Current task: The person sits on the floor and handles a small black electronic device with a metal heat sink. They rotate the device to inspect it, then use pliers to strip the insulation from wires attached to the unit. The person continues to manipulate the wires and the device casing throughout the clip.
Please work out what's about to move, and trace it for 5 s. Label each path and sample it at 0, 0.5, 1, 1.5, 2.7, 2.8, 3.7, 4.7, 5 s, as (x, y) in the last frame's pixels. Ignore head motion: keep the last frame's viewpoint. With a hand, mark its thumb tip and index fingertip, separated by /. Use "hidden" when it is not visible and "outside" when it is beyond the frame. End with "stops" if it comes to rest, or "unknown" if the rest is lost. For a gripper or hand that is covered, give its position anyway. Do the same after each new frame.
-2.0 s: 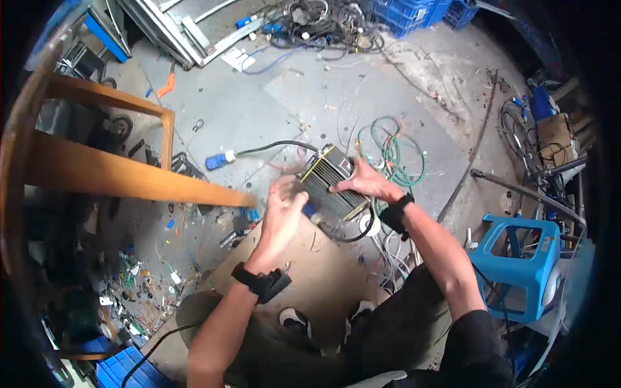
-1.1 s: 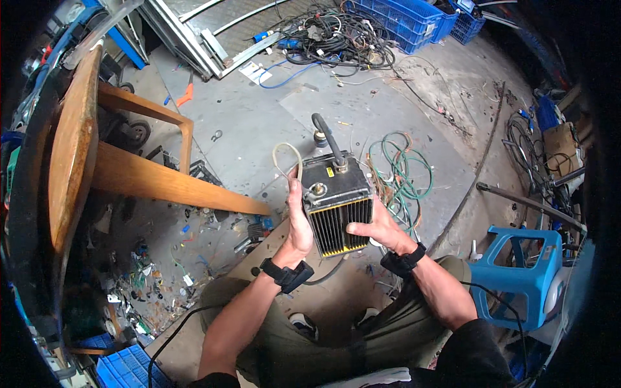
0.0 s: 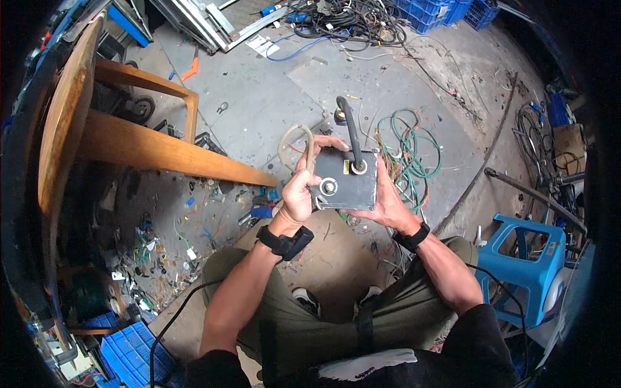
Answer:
black finned electronic device with blue-plug cables: (343, 179) (335, 178) (330, 181) (329, 180) (333, 188) (332, 188) (335, 191) (344, 175) (365, 155)
left hand: (315, 180)/(341, 147) (317, 152)/(328, 135) (320, 150)/(329, 153) (310, 147)/(320, 151) (322, 161)/(331, 150) (323, 161)/(331, 150) (320, 146)/(332, 148) (302, 127)/(329, 122) (316, 145)/(324, 146)
right hand: (345, 214)/(363, 152) (339, 214)/(362, 152) (341, 213)/(358, 155) (339, 215)/(354, 153) (334, 216)/(354, 155) (335, 217)/(355, 155) (336, 217)/(355, 158) (349, 202)/(370, 151) (378, 149)/(362, 152)

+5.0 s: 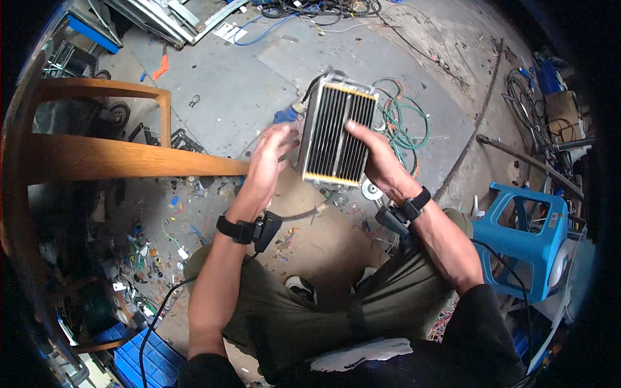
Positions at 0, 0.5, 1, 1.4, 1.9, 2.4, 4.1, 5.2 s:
black finned electronic device with blue-plug cables: (338, 131) (353, 117) (355, 123) (357, 128) (352, 128) (342, 121) (330, 150) (330, 156)
left hand: (281, 127)/(293, 127) (343, 172)/(336, 176) (343, 161)/(339, 165) (313, 130)/(310, 117) (319, 152)/(313, 127) (303, 153)/(302, 126) (311, 155)/(310, 133) (309, 157)/(308, 143)
right hand: (350, 123)/(335, 128) (374, 103)/(350, 108) (384, 106)/(349, 114) (390, 108)/(350, 116) (380, 112)/(342, 118) (366, 112)/(339, 114) (361, 123)/(326, 135) (356, 132)/(323, 149)

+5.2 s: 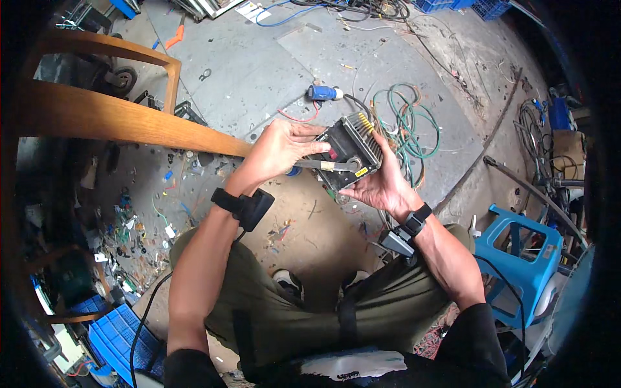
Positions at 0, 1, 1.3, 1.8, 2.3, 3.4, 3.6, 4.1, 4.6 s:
black finned electronic device with blue-plug cables: (346, 151) (349, 157) (345, 156) (343, 151) (341, 155) (344, 143) (355, 124) (370, 117) (358, 126)
left hand: (326, 148)/(326, 134) (330, 160)/(323, 137) (331, 156)/(324, 136) (329, 151)/(323, 132) (325, 147)/(323, 136) (277, 132)/(274, 139) (278, 140)/(278, 140) (293, 132)/(286, 153) (293, 131)/(287, 154)
right hand: (377, 131)/(339, 143) (376, 137)/(340, 149) (373, 134)/(338, 147) (369, 131)/(338, 147) (366, 135)/(337, 149) (374, 128)/(341, 141) (385, 114)/(352, 121) (398, 114)/(364, 116) (387, 120)/(357, 124)

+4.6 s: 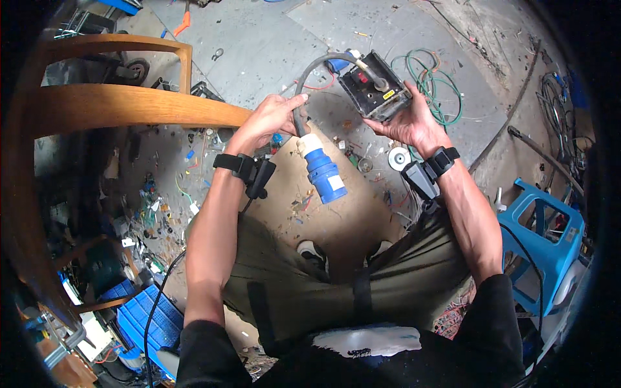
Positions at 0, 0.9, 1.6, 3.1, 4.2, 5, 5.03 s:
black finned electronic device with blue-plug cables: (374, 87) (368, 92) (366, 86) (335, 125) (367, 137) (354, 141) (354, 141)
left hand: (307, 95)/(303, 118) (295, 94)/(291, 114) (334, 138)/(324, 120) (320, 112)/(314, 132) (346, 122)/(332, 117) (344, 151)/(328, 116) (345, 152)/(328, 117)
right hand: (404, 81)/(374, 86) (399, 83)/(369, 90) (385, 72)/(360, 85) (374, 88)/(345, 106) (385, 101)/(348, 114) (379, 105)/(344, 122) (380, 105)/(345, 122)

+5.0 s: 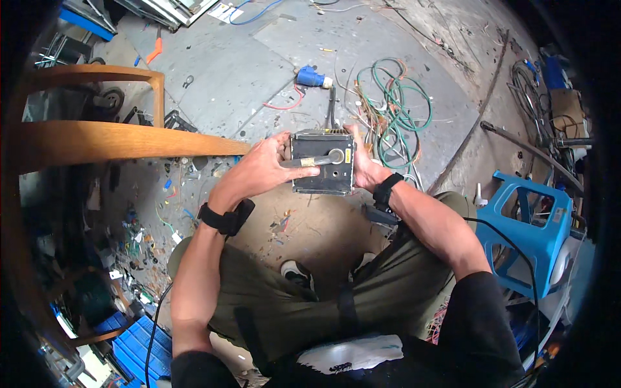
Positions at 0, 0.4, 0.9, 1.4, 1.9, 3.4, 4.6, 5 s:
black finned electronic device with blue-plug cables: (323, 161) (324, 163) (319, 162) (308, 157) (302, 144) (292, 143) (295, 151) (294, 143)
left hand: (313, 175)/(296, 140) (315, 177)/(300, 143) (314, 173)/(300, 138) (293, 168)/(276, 135) (276, 157)/(253, 129) (262, 151)/(245, 131) (279, 145)/(256, 139) (281, 161)/(258, 136)
right hand: (347, 123)/(314, 142) (351, 124)/(319, 141) (350, 122)/(319, 139) (349, 122)/(320, 139) (341, 106)/(324, 125) (340, 117)/(327, 130) (337, 111)/(335, 119) (333, 109)/(331, 117)

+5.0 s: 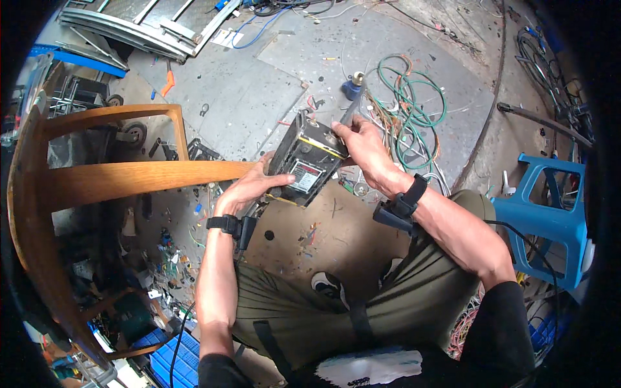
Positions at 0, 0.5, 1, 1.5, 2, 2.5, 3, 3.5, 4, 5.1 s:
black finned electronic device with blue-plug cables: (305, 160) (304, 148) (307, 148) (307, 151) (307, 154) (302, 149) (299, 143) (300, 145) (306, 151) (307, 160)
left hand: (293, 179)/(273, 157) (293, 189)/(267, 136) (302, 183)/(269, 129) (300, 181)/(270, 130) (301, 180)/(270, 130) (298, 173)/(269, 127) (283, 166)/(276, 126) (285, 170)/(284, 124) (295, 164)/(261, 126) (282, 157)/(269, 142)
right hand: (334, 121)/(336, 129) (338, 114)/(332, 118) (343, 129)/(331, 114) (341, 138)/(331, 114) (342, 144)/(331, 116) (342, 129)/(329, 112) (349, 109)/(335, 116) (346, 111)/(336, 118) (362, 114)/(357, 122) (339, 123)/(333, 136)

